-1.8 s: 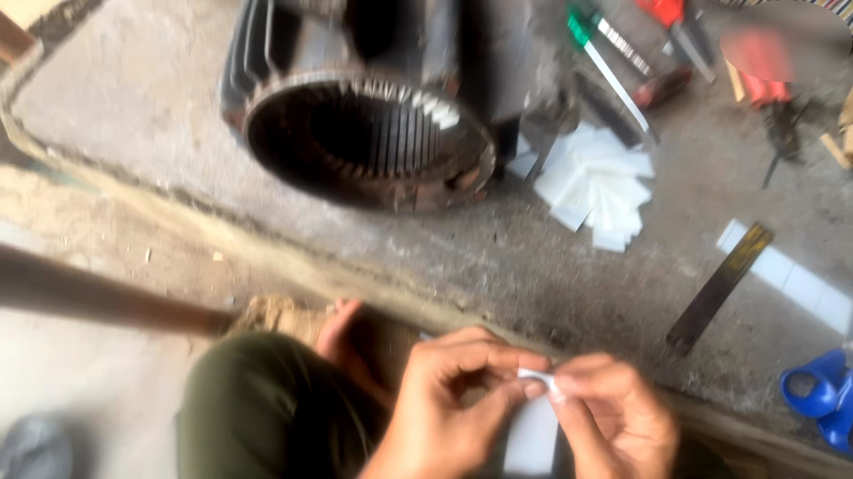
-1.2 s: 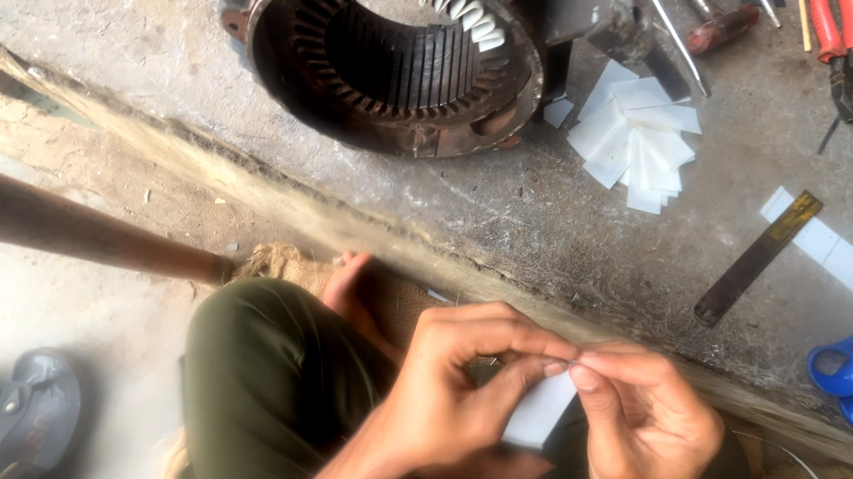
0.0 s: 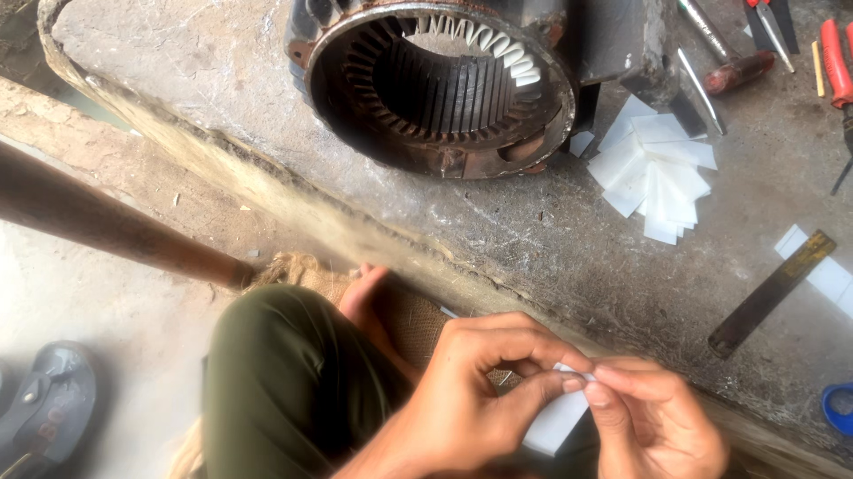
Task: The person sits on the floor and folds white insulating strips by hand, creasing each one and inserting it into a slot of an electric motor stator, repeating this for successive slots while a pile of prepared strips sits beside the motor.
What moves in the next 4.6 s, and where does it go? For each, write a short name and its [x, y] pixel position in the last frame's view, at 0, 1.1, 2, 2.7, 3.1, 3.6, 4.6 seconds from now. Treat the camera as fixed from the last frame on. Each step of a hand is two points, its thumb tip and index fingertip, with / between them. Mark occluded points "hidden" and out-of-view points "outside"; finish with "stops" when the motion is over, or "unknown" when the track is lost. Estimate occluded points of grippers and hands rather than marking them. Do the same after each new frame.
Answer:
small white insulating strip: [557, 416] [582, 438] [599, 433] [605, 441] [622, 443] [620, 460] [630, 444]
left hand: [570, 383]/[586, 363] [599, 395]/[615, 380] [621, 410]/[643, 392] [621, 424]/[638, 408] [641, 438]/[648, 426] [645, 449]/[656, 433] [656, 433]/[670, 419]
right hand: [595, 382]/[602, 376] [614, 411]/[627, 397] [631, 409]/[640, 406] [632, 423]/[650, 411] [642, 424]/[656, 417] [642, 432]/[657, 423] [648, 420]/[657, 414]

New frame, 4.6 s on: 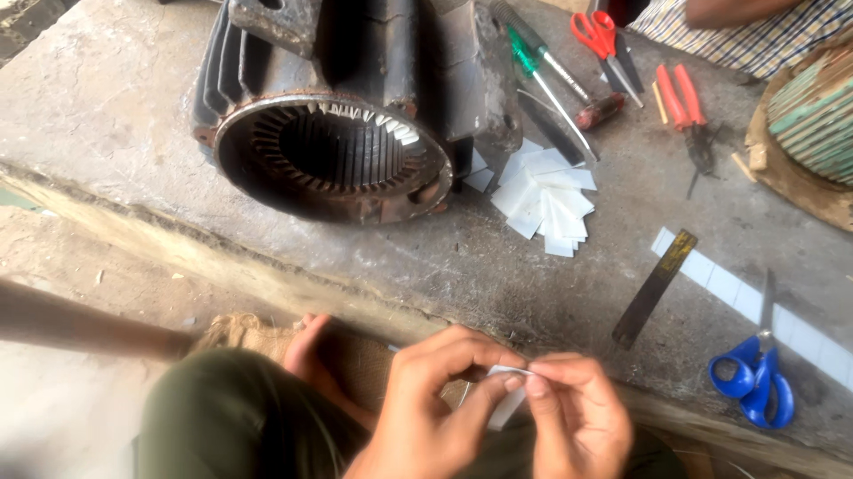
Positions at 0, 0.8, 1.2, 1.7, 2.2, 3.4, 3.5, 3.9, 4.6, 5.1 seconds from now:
small white insulating strip: [508, 399] [508, 404] [500, 401] [493, 402] [495, 390] [579, 402] [584, 379] [439, 235] [402, 103] hidden
flat blade with green handle: [542, 122] [542, 122] [542, 122] [542, 122] [542, 122] [542, 122] [542, 122] [542, 122] [542, 122] outside
dark metal ruler: [654, 287] [654, 287] [654, 287] [654, 287] [654, 287] [654, 287] [654, 287] [703, 231] [845, 5] [845, 5]
left hand: [511, 379]/[517, 365] [517, 377]/[520, 361] [509, 372]/[515, 359] [500, 364]/[500, 359] [500, 360]/[502, 348] [569, 375]/[567, 353] [575, 345]/[573, 337] [437, 232]/[425, 218] [389, 79]/[377, 95] [377, 218]/[352, 228]
right hand: [532, 380]/[536, 373] [534, 377]/[541, 368] [530, 372]/[536, 362] [522, 370]/[530, 363] [526, 366]/[533, 355] [591, 374]/[600, 376] [611, 353]/[619, 347] [830, 90]/[826, 70] outside outside

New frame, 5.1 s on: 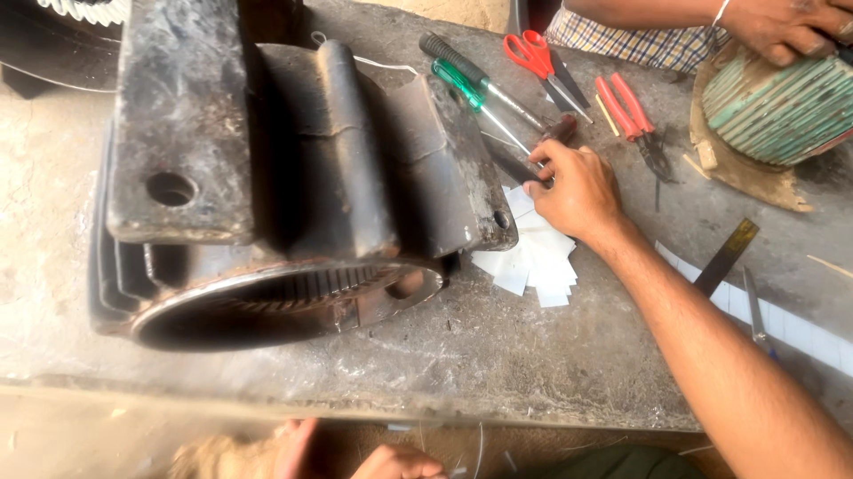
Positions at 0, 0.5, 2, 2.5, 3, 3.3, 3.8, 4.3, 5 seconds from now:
small white insulating strip: hidden hidden [577, 391] [563, 335] [547, 300] [548, 269] [564, 229] [577, 220] [597, 199]
flat blade with green handle: [507, 158] [486, 161] [758, 383] [708, 333] [683, 294] [696, 261] [714, 242] [750, 258] [766, 219]
left hand: [437, 478]/outside [426, 459]/[416, 461] [604, 451]/[617, 418] [593, 439]/[610, 353] [562, 385]/[590, 312] [580, 374]/[591, 276] [590, 337]/[616, 235] [608, 332]/[611, 235] [663, 345]/[666, 215]
right hand: [528, 190]/[534, 163] [519, 201]/[528, 176] [685, 402]/[687, 394] [624, 345]/[623, 331] [607, 284]/[605, 273] [604, 241]/[608, 232] [631, 222]/[622, 207] [665, 249]/[650, 231] [662, 172]/[656, 151]

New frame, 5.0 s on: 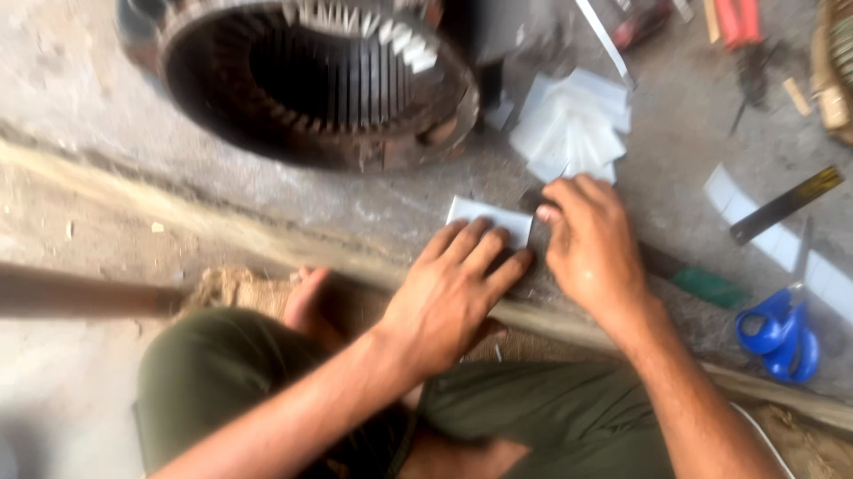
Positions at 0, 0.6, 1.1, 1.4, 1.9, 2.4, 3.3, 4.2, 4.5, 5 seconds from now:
small white insulating strip: [489, 222] [516, 228] [540, 220] [538, 221] [500, 230] [521, 252] [567, 262] [625, 246] [637, 243] [654, 237]
flat blade with green handle: [645, 257] [745, 301] [744, 302] [760, 317] [773, 308] [787, 325] [808, 329] outside outside outside
left hand: [503, 331]/[528, 246] [470, 302]/[523, 270] [480, 253]/[544, 239] [476, 258]/[540, 232] [537, 323]/[548, 253] [545, 325]/[569, 282] [576, 394]/[635, 287] [728, 422]/[653, 260] [732, 413]/[658, 261] [733, 423]/[710, 278]
right hand: [549, 210]/[548, 194] [634, 250]/[636, 238] [633, 252]/[636, 242] [637, 258]/[645, 247] [641, 250]/[650, 241] [644, 268]/[652, 260] [640, 272]/[642, 256] [703, 263]/[699, 251] [721, 288]/[717, 279] [739, 253]/[746, 235]

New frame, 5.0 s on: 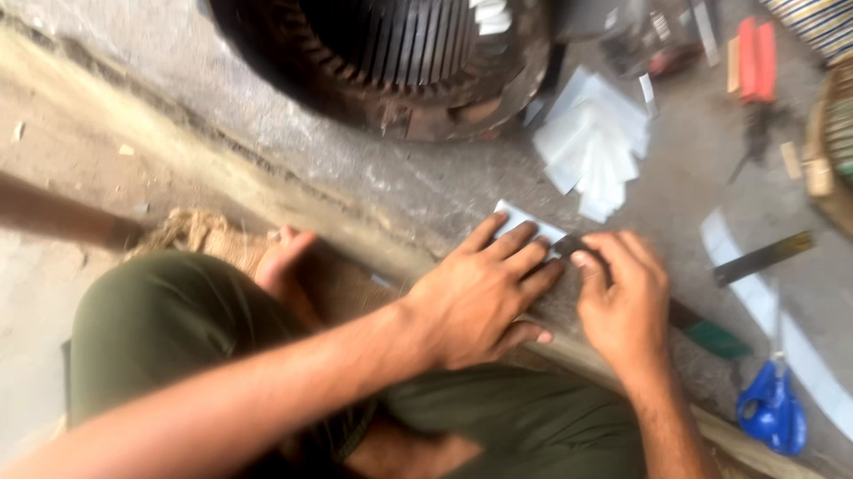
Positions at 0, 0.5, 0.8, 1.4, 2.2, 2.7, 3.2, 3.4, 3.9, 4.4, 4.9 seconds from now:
small white insulating strip: [530, 226] [549, 239] [572, 309] [477, 266] [422, 164] [408, 84] [391, 44] [395, 46] [405, 52] [402, 45] [376, 106]
flat blade with green handle: [670, 309] [692, 296] [689, 294] [680, 263] stops
left hand: [548, 341]/[557, 257] [541, 302]/[563, 283] [545, 321]/[553, 313] [458, 212]/[465, 198] [406, 149]/[419, 147] [370, 114]/[396, 58] [353, 120]/[364, 31] [352, 123]/[371, 28] [355, 135]/[380, 30] [360, 107]/outside [297, 92]/[336, 5]
right hand: [581, 248]/[586, 237] [598, 225]/[605, 213] [607, 230]/[626, 216] [517, 224]/[490, 220] [406, 200]/[410, 148] [389, 99]/[396, 44] [377, 90]/[383, 37] [382, 93]/[389, 41] [402, 98]/[395, 42] [399, 103]/[408, 45] [381, 79]/[390, 25]

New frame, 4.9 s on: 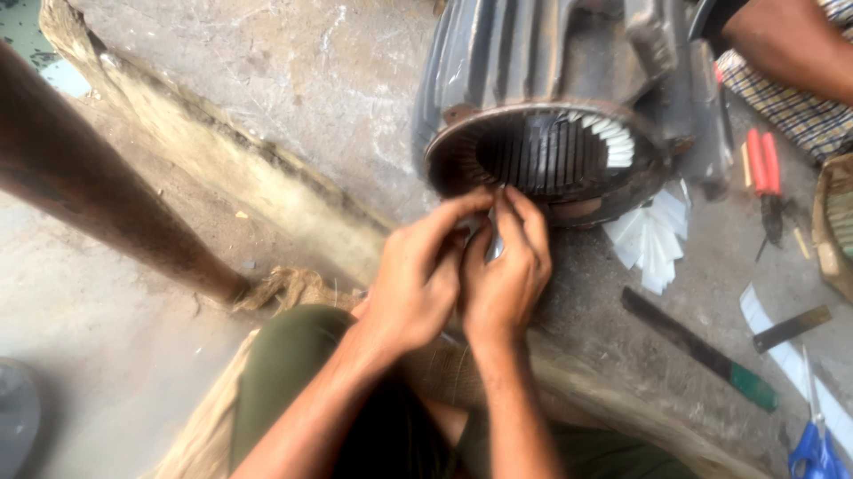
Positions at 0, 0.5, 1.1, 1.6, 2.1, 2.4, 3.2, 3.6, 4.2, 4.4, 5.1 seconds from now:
small white insulating strip: [494, 242] [497, 228] [506, 213] [500, 213] [498, 213] [499, 198] [500, 192] [500, 194] [500, 189] [503, 192] [505, 195]
left hand: [452, 236]/[484, 191] [425, 222]/[441, 195] [422, 227]/[425, 194] [434, 246]/[435, 213] [436, 247]/[441, 227] [440, 249]/[442, 231] [446, 249]/[448, 232] [451, 254]/[452, 235] [456, 256]/[457, 239] [457, 255]/[457, 239] [459, 262]/[461, 250]
right hand: [491, 219]/[499, 187] [497, 220]/[499, 186] [493, 204]/[502, 217] [486, 204]/[493, 218] [480, 203]/[497, 225] [490, 204]/[493, 230] [488, 195]/[496, 222] [493, 200]/[496, 230] [494, 192]/[504, 207] [491, 213]/[501, 208] [464, 261]/[499, 204]

